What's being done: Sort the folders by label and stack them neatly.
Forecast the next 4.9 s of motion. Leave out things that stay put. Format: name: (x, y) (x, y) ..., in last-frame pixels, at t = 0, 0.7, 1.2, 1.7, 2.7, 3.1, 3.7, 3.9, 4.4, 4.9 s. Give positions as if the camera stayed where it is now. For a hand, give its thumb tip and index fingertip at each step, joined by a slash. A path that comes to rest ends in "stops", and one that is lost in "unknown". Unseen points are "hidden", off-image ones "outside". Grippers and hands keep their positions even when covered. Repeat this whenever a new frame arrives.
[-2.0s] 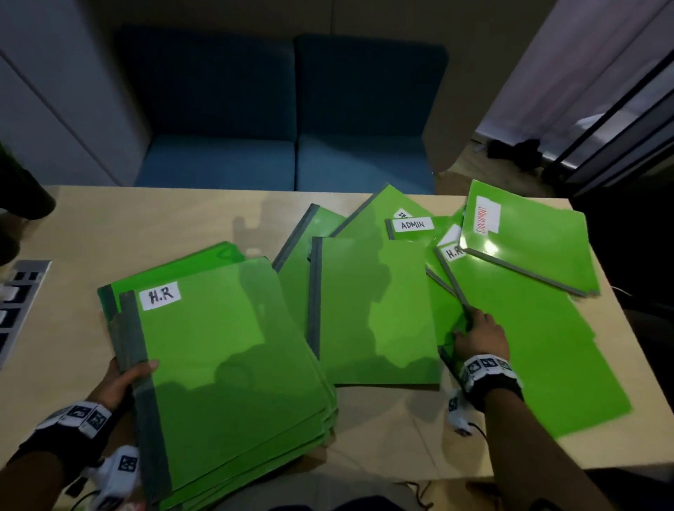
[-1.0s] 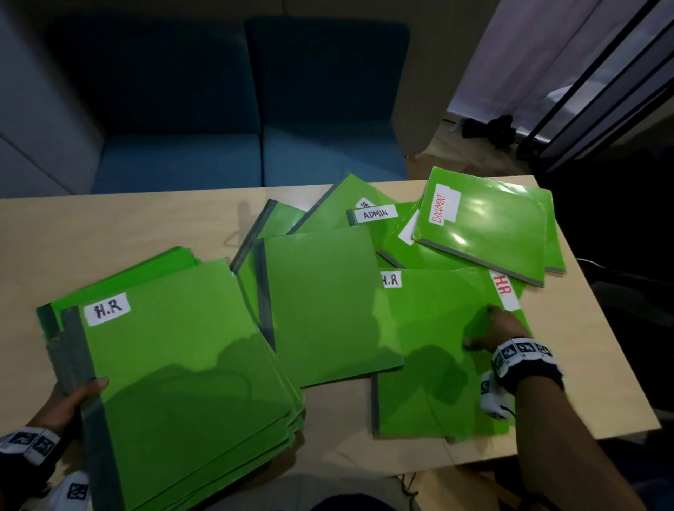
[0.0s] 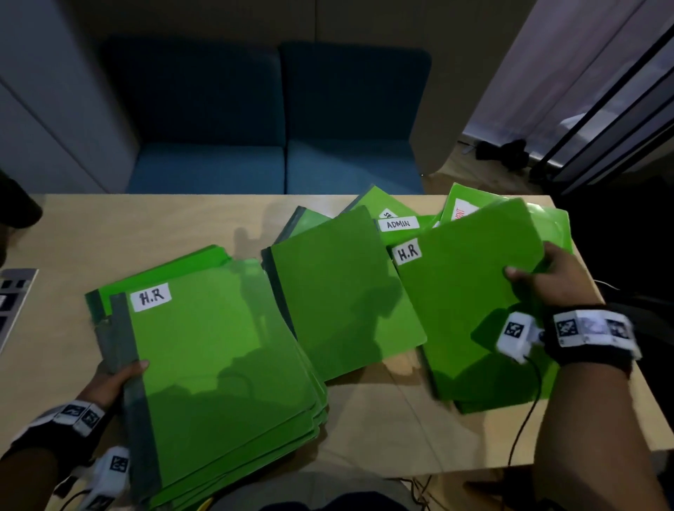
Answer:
stack of green folders: (211, 377) (177, 398) (211, 379) (211, 378) (209, 381) (195, 387) (210, 336) (275, 312) (336, 322) (338, 315)
green folder with black H.R label: (472, 300) (263, 324) hidden hidden hidden hidden hidden hidden hidden hidden
green folder with red HR label: (495, 398) (255, 432) hidden hidden hidden hidden hidden hidden hidden hidden
green folder labeled DOCUMENT: (505, 205) (505, 205) (505, 205) (505, 205) (505, 205) (505, 205) (505, 205) (505, 205) (505, 205) (508, 239)
left hand: (145, 363)/(138, 356) (150, 361)/(133, 354) (150, 359)/(122, 353) (145, 365)/(123, 351) (134, 354)/(134, 352) (132, 378)/(129, 358) (148, 319)/(151, 298) (233, 284)/(233, 272) (293, 293)/(290, 282) (292, 294)/(295, 289)
right hand: (506, 270)/(514, 254) (302, 283)/(305, 271) (265, 328)/(276, 318) (148, 318)/(158, 281) (227, 311)/(264, 306) (217, 312)/(260, 301) (258, 268)/(283, 254) (323, 252)/(343, 249) (384, 284)/(391, 287) (482, 278)/(492, 269)

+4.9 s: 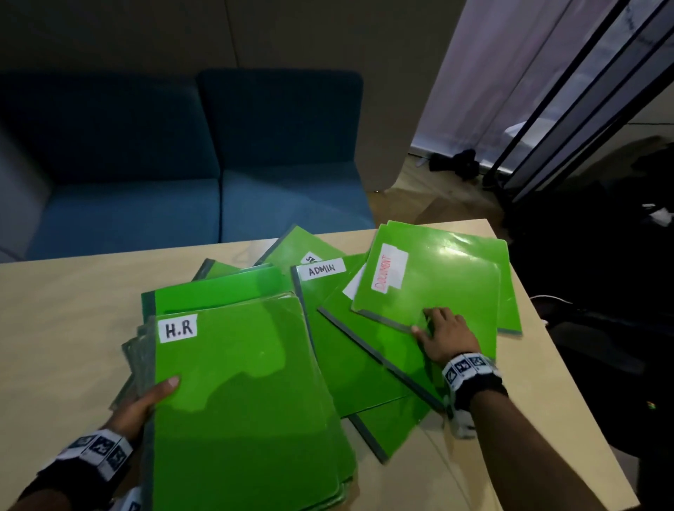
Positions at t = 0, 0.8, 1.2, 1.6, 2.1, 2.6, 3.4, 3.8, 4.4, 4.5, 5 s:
stack of green folders: (240, 398) (240, 401) (240, 403) (246, 410) (202, 431) (244, 411) (253, 413) stops
green folder labeled DOCUMENT: (432, 284) (378, 363) (424, 337) (436, 323) (297, 345) (249, 415) hidden hidden hidden hidden hidden
green folder with gray spine: (509, 290) (509, 290) (441, 271) (404, 250) (152, 373) hidden hidden hidden hidden hidden hidden
green folder with blank and red H.R labels: (390, 337) (390, 337) (390, 337) (390, 337) (390, 337) (390, 337) (366, 342) (366, 344) (404, 266) (400, 261) (251, 418)
green folder labeled ADMIN: (353, 342) (353, 342) (353, 342) (353, 342) (353, 342) (353, 342) (353, 342) (343, 268) (394, 163) (391, 148) (241, 301)
left hand: (178, 382)/(180, 376) (175, 380)/(184, 372) (173, 382)/(183, 378) (173, 382)/(185, 375) (177, 376)/(181, 369) (182, 386)/(182, 372) (172, 385)/(171, 373) (175, 386)/(179, 367) (184, 385)/(179, 370) (181, 379)/(176, 369) (175, 375)/(165, 365)
right hand: (415, 325)/(428, 310) (407, 343)/(440, 305) (444, 315)/(471, 278) (454, 301)/(477, 284) (327, 341)/(337, 334) (299, 386)/(319, 348) (385, 329)/(421, 303) (380, 302)/(414, 298) (443, 222)/(463, 199) (452, 212)/(467, 187) (303, 347)/(305, 319)

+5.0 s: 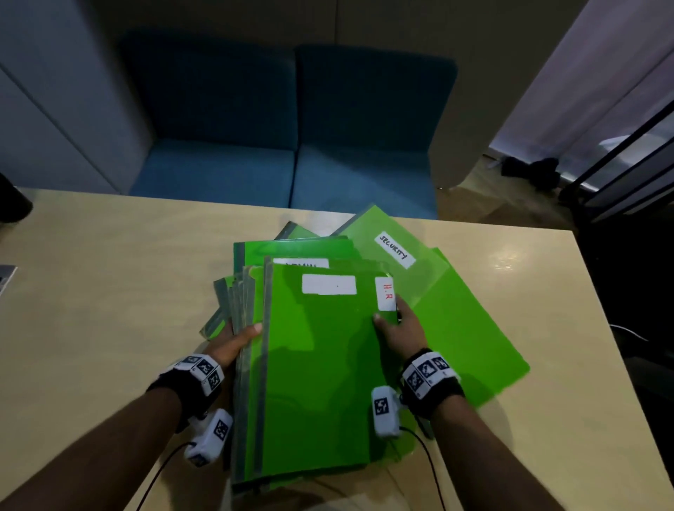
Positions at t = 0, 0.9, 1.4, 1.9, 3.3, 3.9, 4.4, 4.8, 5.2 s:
stack of green folders: (318, 363) (318, 370) (297, 391) (290, 393) (187, 398) (183, 394) (184, 394) (175, 401) (184, 399)
plain light green folder: hidden hidden hidden hidden (358, 298) (351, 290) (360, 271) (254, 333) (189, 401)
green folder labeled SECURITY: (390, 255) (390, 255) (390, 255) (390, 255) (390, 255) (300, 242) (299, 234) (171, 333) hidden
left hand: (266, 315)/(247, 307) (264, 326)/(254, 312) (240, 358)/(238, 348) (241, 363)/(238, 334) (111, 377)/(111, 366) (108, 377)/(113, 367) (110, 374)/(118, 366) (115, 378)/(123, 370) (92, 374)/(109, 375)
right hand: (372, 317)/(378, 292) (329, 289)/(336, 261) (314, 311)/(322, 301) (341, 295)/(345, 290) (377, 337)/(387, 325) (364, 354)/(367, 298) (393, 276)/(415, 265) (319, 298)/(324, 270) (243, 349)/(257, 337)

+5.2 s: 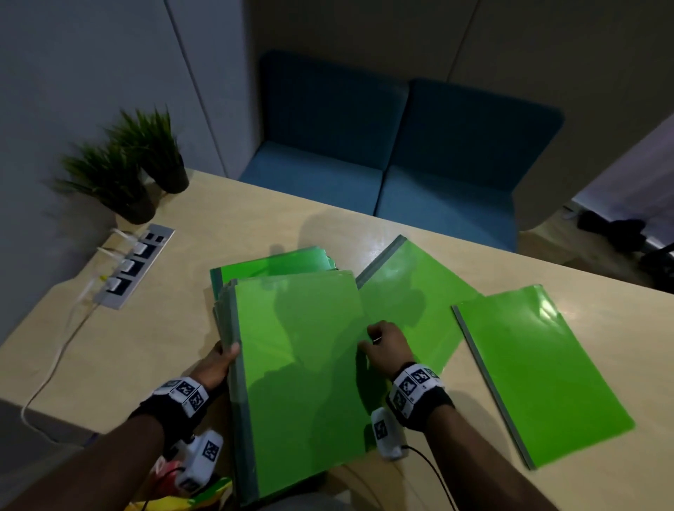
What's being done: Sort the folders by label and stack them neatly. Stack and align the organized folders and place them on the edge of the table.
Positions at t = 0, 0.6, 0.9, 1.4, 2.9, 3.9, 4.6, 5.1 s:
stack of green folders: (303, 374) (305, 374) (306, 374) (318, 373) (354, 387) (358, 380) stops
plain green folder: (413, 300) (415, 304) (420, 295) (499, 305) (463, 298) hidden hidden hidden
plain bright green folder: (541, 371) (541, 371) (541, 371) (541, 371) (439, 396) hidden hidden hidden
left hand: (242, 332)/(234, 338) (245, 342)/(237, 338) (246, 341)/(239, 337) (263, 346)/(261, 336) (315, 348)/(292, 336) (322, 346)/(294, 328) (321, 348)/(292, 329) (318, 338)/(296, 331)
right hand: (362, 341)/(369, 333) (415, 334)/(423, 326) (420, 316)/(439, 306) (542, 300)/(546, 290) (505, 316)/(507, 297) (373, 300)/(395, 269) (355, 275)/(363, 259) (407, 322)/(411, 311)

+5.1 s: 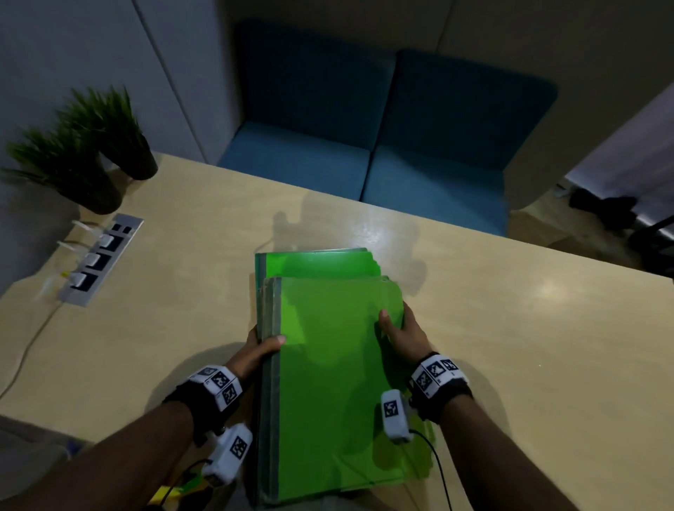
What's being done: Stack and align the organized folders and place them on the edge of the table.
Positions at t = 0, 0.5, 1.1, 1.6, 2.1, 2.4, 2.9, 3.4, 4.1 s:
stack of green folders: (339, 374) (340, 369) (394, 259) (382, 271) (385, 273) (383, 277) (374, 272) (378, 271) (380, 264)
left hand: (290, 333)/(273, 324) (296, 356)/(277, 311) (324, 306)/(335, 268) (316, 329)/(283, 217) (330, 326)/(291, 212) (326, 325)/(276, 218) (333, 312)/(283, 205) (327, 315)/(289, 205) (320, 320)/(272, 218)
right hand: (385, 313)/(391, 301) (387, 302)/(382, 321) (477, 261)/(468, 231) (529, 223)/(478, 212) (525, 220)/(475, 213) (521, 138)/(519, 125) (445, 155)/(453, 106) (285, 211)/(284, 151) (642, 163)/(576, 142)

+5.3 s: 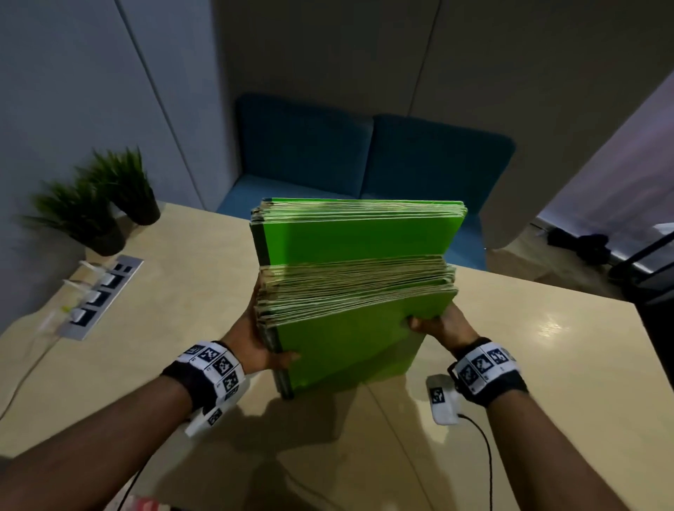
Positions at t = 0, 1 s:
stack of green folders: (356, 293) (188, 343)
left hand: (298, 352)/(285, 307) (139, 290)/(131, 316)
right hand: (406, 314)/(408, 279) (238, 302)/(246, 318)

